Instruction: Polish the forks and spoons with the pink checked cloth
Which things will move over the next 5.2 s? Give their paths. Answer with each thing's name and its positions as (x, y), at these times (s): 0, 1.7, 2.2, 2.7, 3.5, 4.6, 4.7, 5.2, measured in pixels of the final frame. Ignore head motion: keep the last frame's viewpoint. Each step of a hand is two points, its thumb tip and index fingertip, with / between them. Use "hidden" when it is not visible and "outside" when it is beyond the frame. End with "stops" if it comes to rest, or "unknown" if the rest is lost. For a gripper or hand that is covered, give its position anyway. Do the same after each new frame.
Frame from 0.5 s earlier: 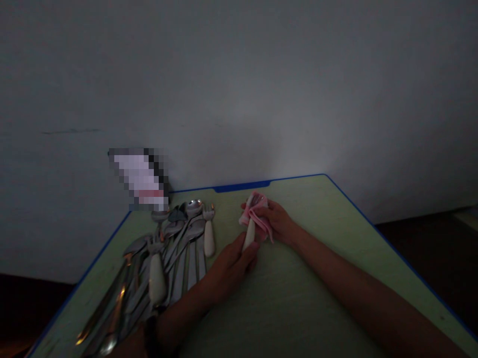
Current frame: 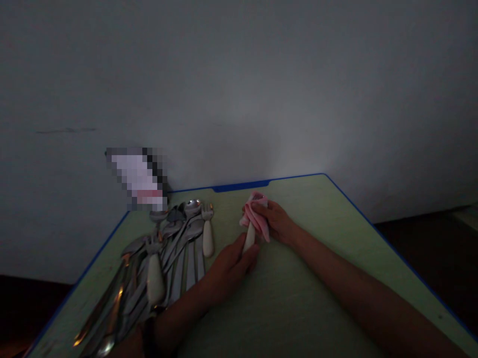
white-handled fork: (252, 225) (250, 223) (251, 223) (252, 224) (251, 227) (249, 234) (249, 236) (246, 232)
left hand: (257, 247)/(255, 259) (255, 246)/(260, 255) (257, 248)/(264, 248) (255, 245)/(260, 251) (257, 252)/(261, 258) (258, 252)/(252, 269) stops
right hand: (253, 206)/(250, 205) (250, 216)/(245, 214) (250, 214)/(248, 214) (256, 202)/(256, 194) (256, 202)/(252, 202) (250, 206)/(248, 203) (250, 207)/(248, 205) (249, 207)/(245, 215)

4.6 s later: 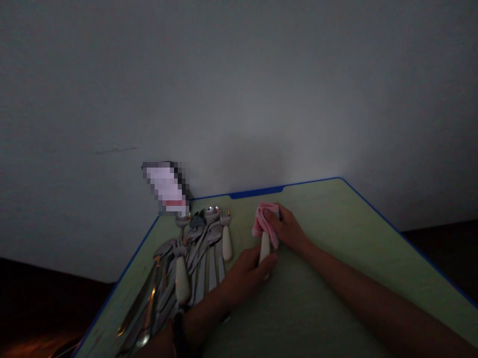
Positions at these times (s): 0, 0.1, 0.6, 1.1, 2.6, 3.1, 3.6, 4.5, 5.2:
left hand: (275, 256)/(270, 273) (276, 257)/(271, 273) (272, 251)/(270, 271) (265, 238)/(266, 265) (267, 242)/(266, 265) (270, 243)/(276, 254) (272, 246)/(279, 260) (271, 245)/(281, 260) (272, 246)/(279, 256)
right hand: (265, 211)/(263, 208) (266, 212)/(264, 210) (265, 212)/(261, 220) (266, 211)/(261, 218) (268, 211)/(263, 211) (270, 219)/(265, 209) (271, 207)/(264, 214) (269, 216)/(264, 211) (267, 212)/(262, 208)

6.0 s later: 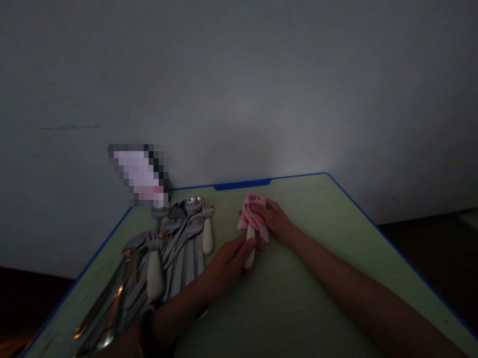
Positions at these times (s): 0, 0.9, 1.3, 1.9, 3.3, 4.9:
white-handled fork: (251, 231) (252, 232) (252, 233) (249, 232) (252, 226) (254, 211)
left hand: (255, 240)/(261, 253) (256, 241)/(260, 255) (256, 242)/(259, 257) (253, 243)/(247, 276) (252, 245)/(250, 270) (256, 237)/(248, 263)
right hand: (251, 206)/(247, 201) (250, 207)/(246, 200) (250, 207)/(245, 200) (255, 201)/(247, 200) (262, 194)/(251, 205) (254, 201)/(250, 211)

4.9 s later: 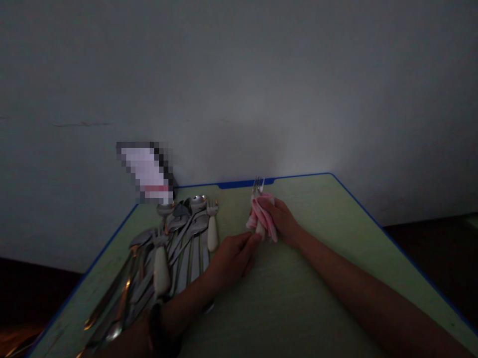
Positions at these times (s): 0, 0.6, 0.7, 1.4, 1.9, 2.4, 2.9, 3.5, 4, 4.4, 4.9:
white-handled fork: (259, 210) (252, 227) (252, 228) (250, 228) (255, 225) (262, 230) (263, 225) (264, 231) (261, 237) (261, 231) (260, 231)
pink checked cloth: (262, 216) (262, 237) (262, 238) (280, 231) (280, 222) (280, 224) (283, 224) (282, 228) (284, 235) (281, 222) (278, 228)
left hand: (261, 235)/(253, 261) (244, 220)/(247, 234) (246, 222)/(249, 234) (235, 216)/(236, 243) (246, 224)/(244, 248) (254, 234)/(252, 247) (238, 222)/(251, 244) (247, 233)/(251, 246) (258, 242)/(258, 246) (254, 233)/(250, 246) (252, 227)/(245, 247)
right hand: (260, 200)/(255, 210) (248, 239)/(248, 235) (248, 240)/(250, 237) (271, 239)/(257, 230) (276, 219)/(262, 217) (275, 229)/(262, 221) (274, 231)/(264, 228) (276, 238)/(264, 228) (277, 247)/(266, 240) (272, 204)/(265, 221) (277, 225)/(264, 220)

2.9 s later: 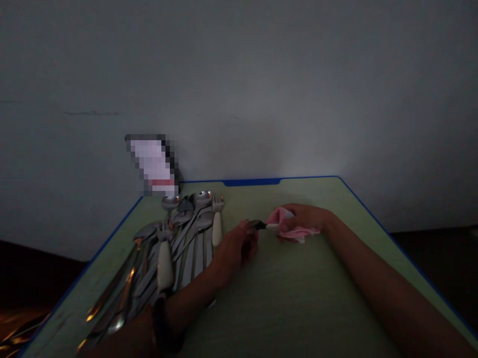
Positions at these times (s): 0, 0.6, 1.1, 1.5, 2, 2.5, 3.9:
white-handled fork: (270, 226) (270, 232) (267, 237) (267, 232) (266, 231) (265, 233) (269, 233)
pink checked cloth: (290, 226) (288, 229) (290, 236) (287, 223) (285, 229) (280, 239) (295, 235)
left hand: (244, 220)/(257, 243) (253, 233)/(256, 246) (264, 242)/(264, 246) (260, 232)/(255, 246) (258, 227)/(250, 247) (258, 228)/(255, 247) (260, 229)/(252, 253)
right hand: (281, 232)/(270, 229) (283, 239)/(269, 229) (283, 249)/(270, 241) (279, 204)/(271, 221) (283, 226)/(270, 220) (268, 233)/(265, 237) (292, 241)/(285, 237)

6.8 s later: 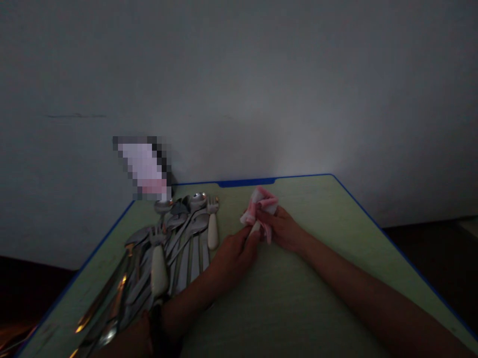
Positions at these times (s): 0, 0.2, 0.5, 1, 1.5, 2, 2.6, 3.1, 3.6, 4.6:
white-handled fork: (256, 226) (258, 224) (259, 226) (259, 223) (259, 224) (256, 222) (253, 218) (254, 220) (256, 222) (247, 213)
pink checked cloth: (260, 209) (262, 209) (264, 208) (264, 206) (265, 206) (259, 209) (263, 207) (261, 210) (261, 210) (271, 198)
left hand: (261, 233)/(264, 245) (261, 232)/(262, 247) (262, 233)/(261, 252) (260, 232)/(261, 247) (258, 232)/(262, 245) (259, 231)/(259, 246) (256, 229)/(259, 241) (258, 230)/(258, 245) (260, 232)/(261, 245) (249, 223)/(253, 238)

